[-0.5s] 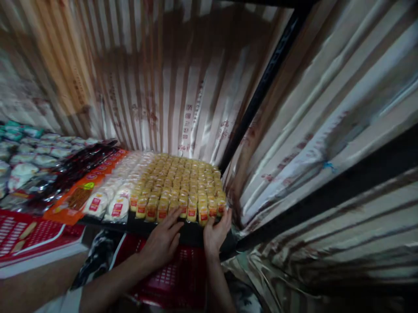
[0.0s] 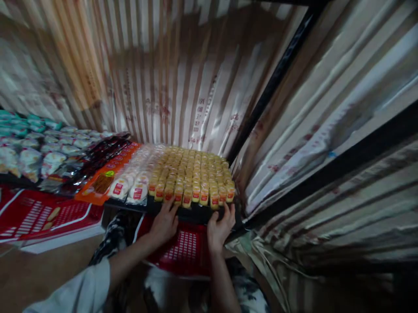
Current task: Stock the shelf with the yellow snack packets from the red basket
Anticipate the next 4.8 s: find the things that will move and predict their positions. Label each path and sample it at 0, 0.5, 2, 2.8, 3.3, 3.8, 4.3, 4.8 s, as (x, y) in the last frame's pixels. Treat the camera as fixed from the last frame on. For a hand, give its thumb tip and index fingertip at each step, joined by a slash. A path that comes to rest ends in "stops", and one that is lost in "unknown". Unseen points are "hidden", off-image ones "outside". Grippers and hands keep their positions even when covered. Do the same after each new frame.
left hand: (174, 217)/(180, 205) (153, 237)/(162, 222) (169, 209)/(175, 194) (183, 208)/(186, 195) stops
right hand: (218, 213)/(224, 203) (204, 220)/(205, 209) (190, 206)/(186, 199) (170, 177)/(173, 169) (181, 174)/(185, 167) (200, 181)/(201, 175) (197, 181)/(198, 174) (193, 175)/(195, 168)

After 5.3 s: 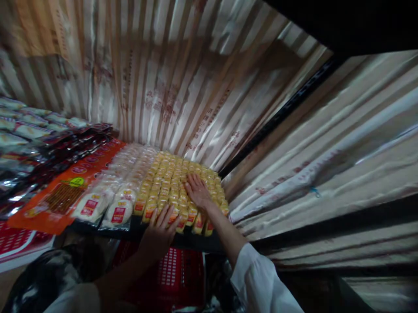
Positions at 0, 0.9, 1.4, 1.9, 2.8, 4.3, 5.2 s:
left hand: (177, 231)/(182, 216) (176, 231)/(182, 216) (176, 232)/(181, 217) (176, 231)/(181, 217) (176, 231)/(182, 216) (97, 208)/(104, 199) (93, 211)/(98, 196)
right hand: (186, 184)/(189, 176) (201, 191)/(206, 184) (203, 189)/(208, 183) (201, 179)/(206, 173) (181, 175)/(184, 168) (118, 221)/(109, 211) (97, 224)/(103, 205)

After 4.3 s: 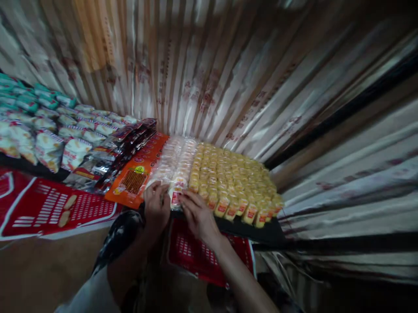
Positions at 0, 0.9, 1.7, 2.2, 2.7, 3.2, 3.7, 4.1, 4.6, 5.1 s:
left hand: (165, 193)/(168, 186) (158, 195)/(160, 184) (157, 195)/(158, 184) (155, 189)/(159, 185) (154, 187)/(159, 185) (153, 185)/(157, 183) (152, 190)/(157, 187) (151, 192)/(158, 188) (151, 198)/(158, 192) (114, 236)/(127, 229)
right hand: (187, 206)/(177, 197) (163, 206)/(165, 192) (161, 203)/(164, 189) (163, 197)/(162, 184) (162, 189)/(164, 176) (163, 185)/(166, 173) (162, 185)/(165, 173) (163, 185)/(166, 173) (163, 186)/(166, 172) (119, 243)/(134, 225)

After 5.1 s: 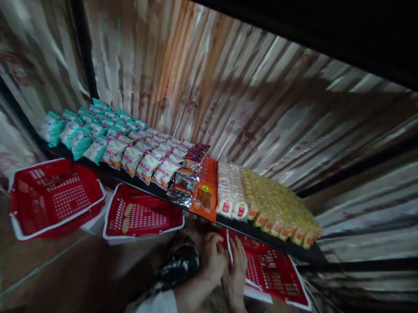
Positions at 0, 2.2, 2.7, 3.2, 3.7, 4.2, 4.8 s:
left hand: (216, 248)/(225, 242) (21, 234)/(22, 235) (15, 207)/(14, 211) (37, 176)/(45, 177) (64, 151)/(75, 146) (74, 147)/(83, 138) (78, 148)/(87, 142)
right hand: (226, 253)/(230, 239) (80, 237)/(82, 231) (87, 215)/(91, 208) (82, 185)/(82, 180) (84, 164)/(85, 153) (85, 163)/(88, 151) (87, 163)/(89, 153)

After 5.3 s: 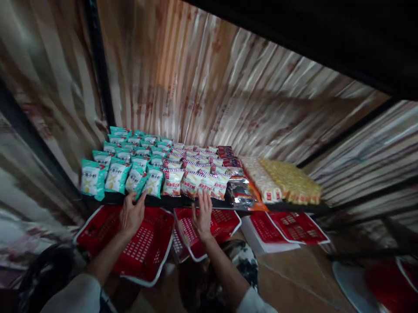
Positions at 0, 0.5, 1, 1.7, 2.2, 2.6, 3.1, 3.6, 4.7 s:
left hand: (141, 203)/(145, 192) (158, 226)/(160, 215) (197, 207)/(202, 197) (211, 218)/(215, 206) (239, 224)/(237, 214) (254, 209)/(250, 200) (256, 195)/(254, 183) (253, 197)/(252, 185) (255, 199)/(249, 186)
right hand: (194, 205)/(198, 192) (208, 193)/(219, 180) (211, 190)/(218, 179) (220, 195)/(224, 181) (248, 196)/(245, 183) (261, 180)/(255, 172) (241, 159)/(235, 158) (226, 161)/(224, 159) (228, 164)/(224, 161)

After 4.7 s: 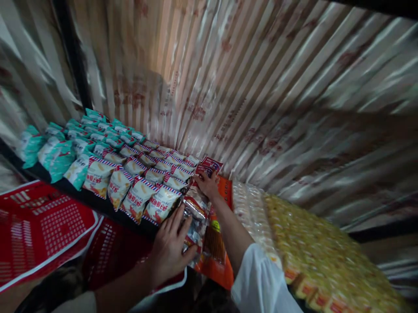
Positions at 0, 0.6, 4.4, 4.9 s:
left hand: (192, 243)/(192, 217) (199, 188)/(202, 182) (211, 179)/(208, 174) (211, 177)/(206, 172)
right hand: (196, 179)/(196, 175) (198, 182)/(197, 177) (217, 193)/(218, 187) (215, 192)/(218, 186)

